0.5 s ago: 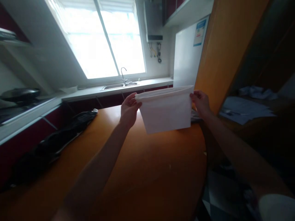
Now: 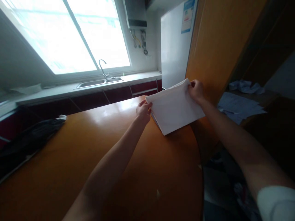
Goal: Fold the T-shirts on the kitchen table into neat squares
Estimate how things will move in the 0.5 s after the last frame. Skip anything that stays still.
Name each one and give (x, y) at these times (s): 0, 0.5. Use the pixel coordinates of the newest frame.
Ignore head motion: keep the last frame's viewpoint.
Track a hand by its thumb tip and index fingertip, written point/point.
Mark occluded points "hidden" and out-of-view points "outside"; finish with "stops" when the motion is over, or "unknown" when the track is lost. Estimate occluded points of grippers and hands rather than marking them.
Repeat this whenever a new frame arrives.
folded white T-shirt: (175, 107) (171, 115)
left hand: (152, 105)/(145, 100) (154, 111)/(148, 107)
right hand: (187, 84)/(187, 85) (176, 98)/(177, 98)

